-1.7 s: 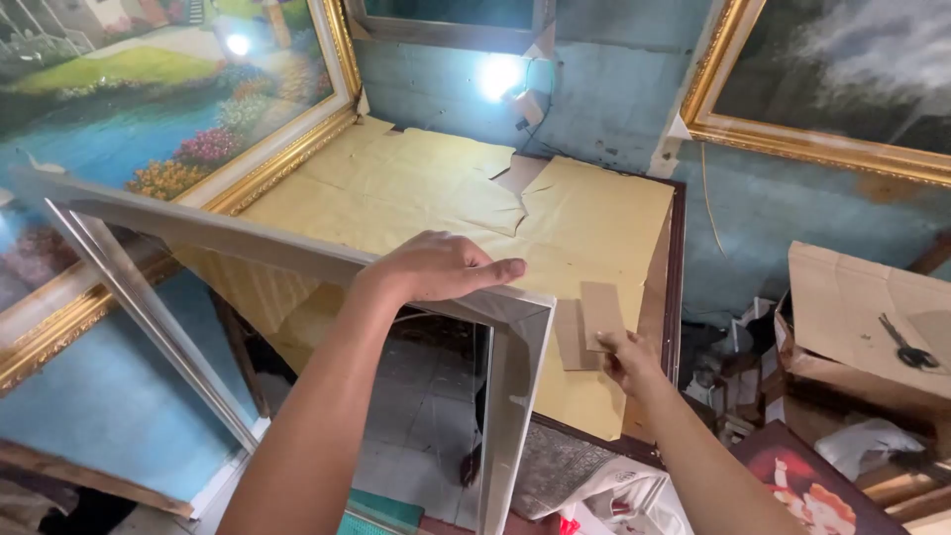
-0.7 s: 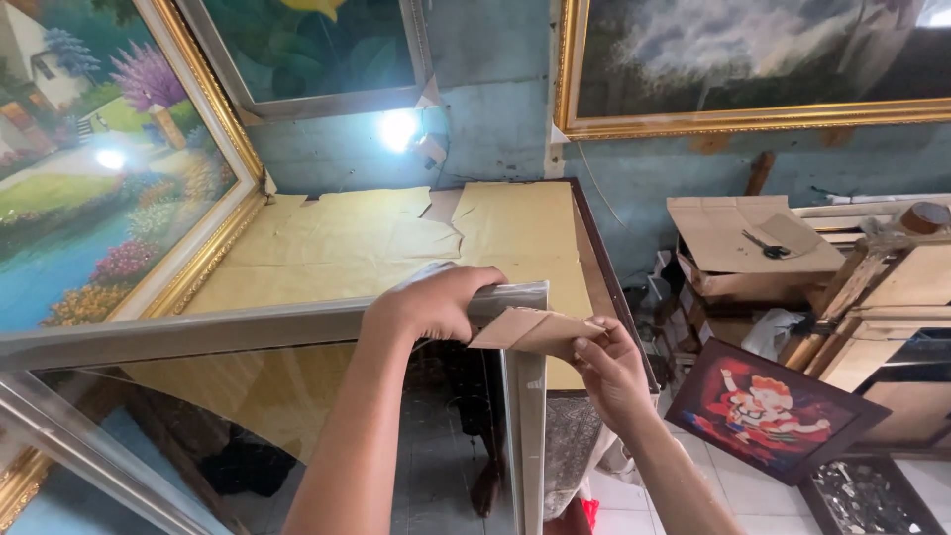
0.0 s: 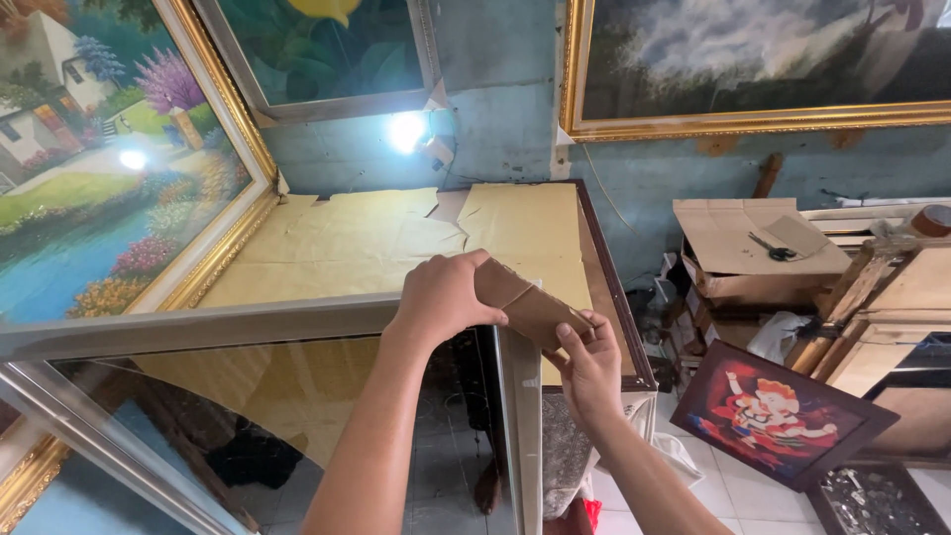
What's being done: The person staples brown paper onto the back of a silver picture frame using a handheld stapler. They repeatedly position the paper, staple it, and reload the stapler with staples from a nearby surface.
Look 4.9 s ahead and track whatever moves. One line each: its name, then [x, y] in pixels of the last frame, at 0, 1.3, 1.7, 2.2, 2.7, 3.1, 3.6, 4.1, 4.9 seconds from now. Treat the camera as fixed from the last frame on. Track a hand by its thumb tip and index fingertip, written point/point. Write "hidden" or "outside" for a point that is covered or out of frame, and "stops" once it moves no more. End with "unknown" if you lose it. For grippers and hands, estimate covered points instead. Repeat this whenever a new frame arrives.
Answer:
large silver picture frame: [297, 443] [287, 457] [288, 463] [299, 471] [362, 452] [379, 410] [408, 355] [420, 312] [478, 393]
brown cardboard strip: [532, 305] [525, 295] [511, 287] [509, 294] [496, 306] [503, 313] [505, 297] [500, 290] [537, 407]
metal staple gun: hidden hidden hidden hidden hidden [483, 271] [437, 285] [436, 293] [568, 418]
left hand: [508, 320]/[490, 277] [513, 316]/[485, 273] [514, 315]/[489, 287] [516, 331]/[491, 301] [522, 350]/[489, 319] [506, 342]/[496, 324] [518, 312]/[502, 305] [508, 308]/[506, 295] [536, 437]/[552, 392]
right hand: [558, 325]/[577, 314] [527, 366]/[548, 333] [504, 343]/[549, 296] [516, 330]/[528, 313] [518, 346]/[531, 330] [532, 276]/[513, 287] [450, 311]/[439, 297] [435, 330]/[434, 303] [541, 414]/[550, 407]

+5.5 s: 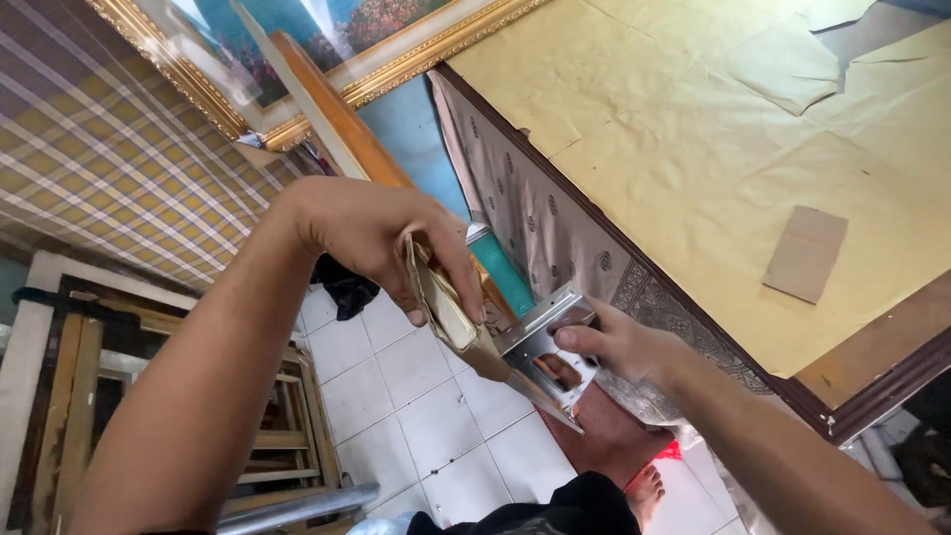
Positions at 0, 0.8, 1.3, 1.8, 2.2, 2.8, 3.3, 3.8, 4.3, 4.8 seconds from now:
large silver picture frame: [416, 238] [409, 255] [420, 250] [446, 214] [435, 173] [391, 157] [416, 175] [417, 176] [408, 181] [425, 178]
brown cardboard strip: [449, 309] [443, 318] [466, 310] [526, 256] [569, 199] [654, 154] [661, 172] [638, 190] [628, 218] [612, 251]
metal staple gun: [551, 354] [541, 358] [562, 336] [764, 251] [781, 264] [781, 264] [781, 264] [777, 259] [774, 253] [770, 248]
left hand: [423, 343]/[487, 320] [416, 348]/[479, 325] [439, 336]/[495, 313] [507, 275]/[532, 236] [562, 189]/[545, 171] [647, 113]/[625, 118] [670, 122]/[664, 141] [661, 104]/[653, 92] [639, 169]/[622, 171] [617, 183]/[599, 207]
right hand: [549, 358]/[534, 341] [578, 334]/[546, 328] [566, 328]/[545, 327] [723, 272]/[761, 249] [683, 213]/[681, 203] [715, 187]/[711, 186] [708, 163]/[738, 161] [671, 167]/[685, 164] [681, 182]/[671, 197] [743, 257]/[773, 238]

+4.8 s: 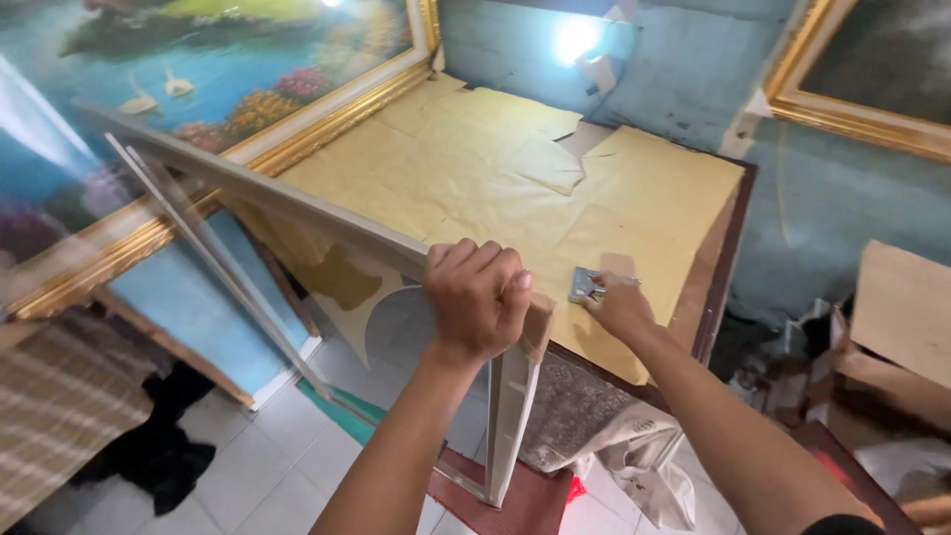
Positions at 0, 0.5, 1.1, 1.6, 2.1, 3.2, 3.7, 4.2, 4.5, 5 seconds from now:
large silver picture frame: [349, 305] [314, 330] [300, 372] [297, 375] [320, 382] [370, 296] [387, 289] [384, 285] [392, 282] [401, 289]
brown cardboard strip: [536, 324] [511, 371] [457, 421] [456, 421] [452, 404] [555, 267] [566, 230] [562, 244] [560, 249] [552, 236]
metal staple gun: [597, 288] [588, 272] [502, 396] [505, 364] [493, 376] [592, 277] [581, 264] hidden hidden hidden
left hand: [528, 271]/[510, 292] [470, 325]/[475, 350] [416, 388]/[427, 408] [413, 387]/[417, 403] [412, 391]/[398, 366] [529, 201]/[523, 234] [555, 189]/[538, 199] [508, 216]/[499, 196] [506, 217]/[497, 197] [455, 206]/[465, 171]
right hand: [584, 300]/[595, 280] [570, 274]/[582, 282] [468, 356]/[482, 389] [536, 357]/[468, 379] [452, 311]/[461, 385] [576, 303]/[588, 279] [601, 189]/[549, 196] [591, 214]/[579, 236] [593, 217]/[582, 241] [593, 207]/[579, 209]

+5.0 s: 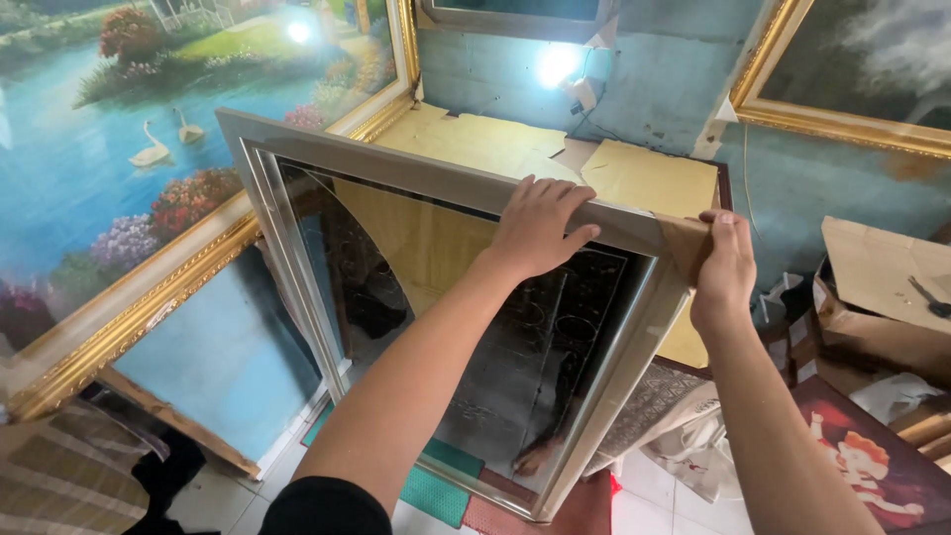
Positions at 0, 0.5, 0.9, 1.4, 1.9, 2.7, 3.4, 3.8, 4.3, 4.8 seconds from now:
large silver picture frame: [453, 320] [479, 329] [472, 317] stops
left hand: [596, 228]/[596, 196] [518, 217]/[526, 179] [270, 209]/[274, 205] [235, 199]/[240, 183] [244, 185]/[243, 171] [224, 136]/[226, 132] [188, 128]/[194, 126] [178, 132]/[185, 127] [187, 77]/[198, 73] [261, 196]/[256, 206]
right hand: [730, 216]/[707, 219] [684, 214]/[676, 244] [369, 186]/[360, 186] [231, 120]/[237, 91] [216, 101]/[222, 96] [204, 109]/[208, 91] [191, 108]/[199, 91] [192, 106]/[203, 89] [196, 109]/[210, 85] [194, 109]/[211, 92]

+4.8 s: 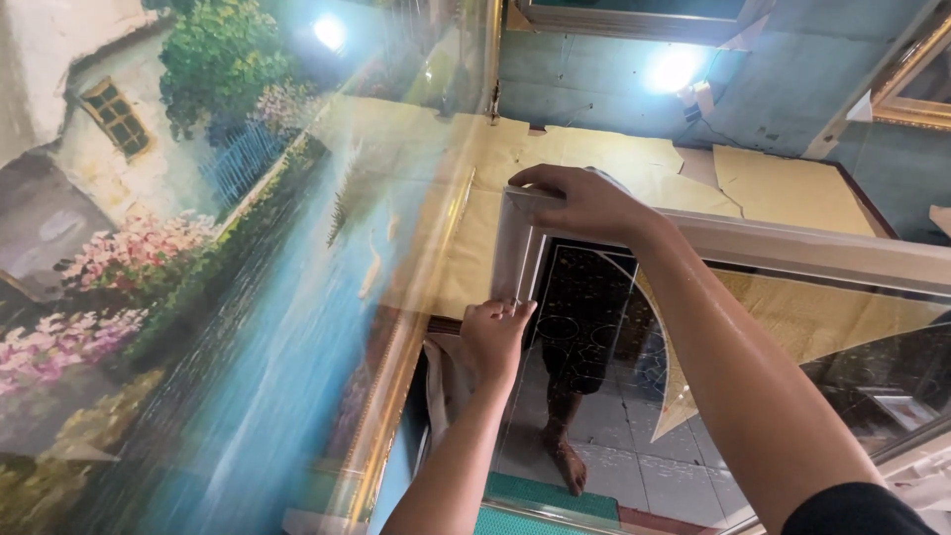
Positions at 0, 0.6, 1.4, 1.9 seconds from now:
left hand: [535, 306]/[515, 316] [520, 281]/[513, 282] [493, 288]/[487, 274] [451, 299]/[463, 305]
right hand: [528, 220]/[511, 182] [532, 220]/[512, 184] [524, 222]/[512, 182] [528, 253]/[522, 246]

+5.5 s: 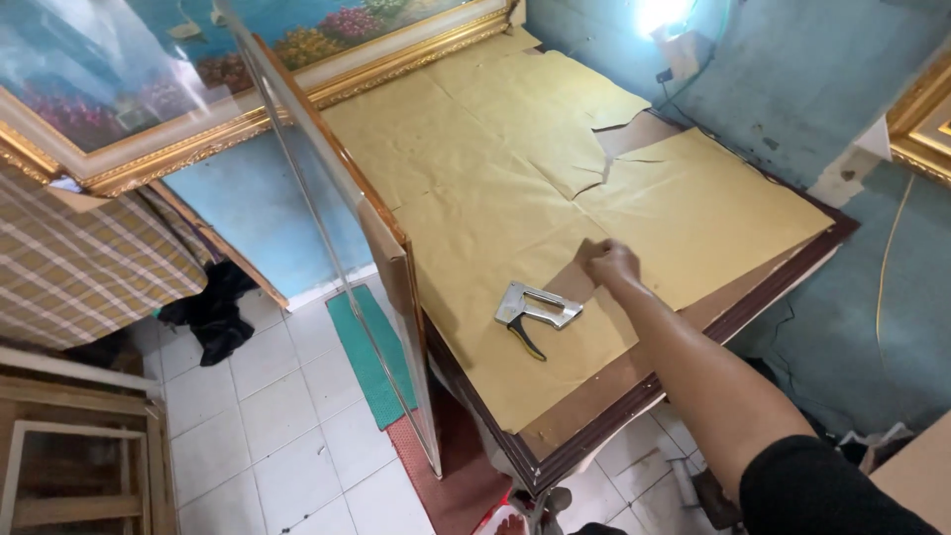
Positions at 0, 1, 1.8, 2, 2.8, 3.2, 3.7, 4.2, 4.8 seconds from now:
brown cardboard strip: [574, 278] [363, 465] [55, 391] [31, 323] [150, 52] [203, 26] [207, 14] stops
metal staple gun: [535, 314] [548, 350] [274, 375] [265, 315] [245, 124] [221, 87] [251, 57] outside [279, 12]
left hand: [396, 513]/[395, 507] [335, 512]/[336, 465] [19, 428]/[27, 388] [2, 349]/[10, 327] [139, 64]/[133, 53] [193, 31]/[198, 17] [195, 22]/[211, 7] [214, 30]/[229, 22] [203, 23]/[224, 15]
right hand: [590, 267]/[594, 254] [522, 363]/[532, 362] [188, 388]/[195, 388] [175, 314]/[186, 314] [160, 100]/[171, 102] [137, 68]/[159, 60] [181, 55]/[189, 17] [204, 10]/outside outside/[236, 11]

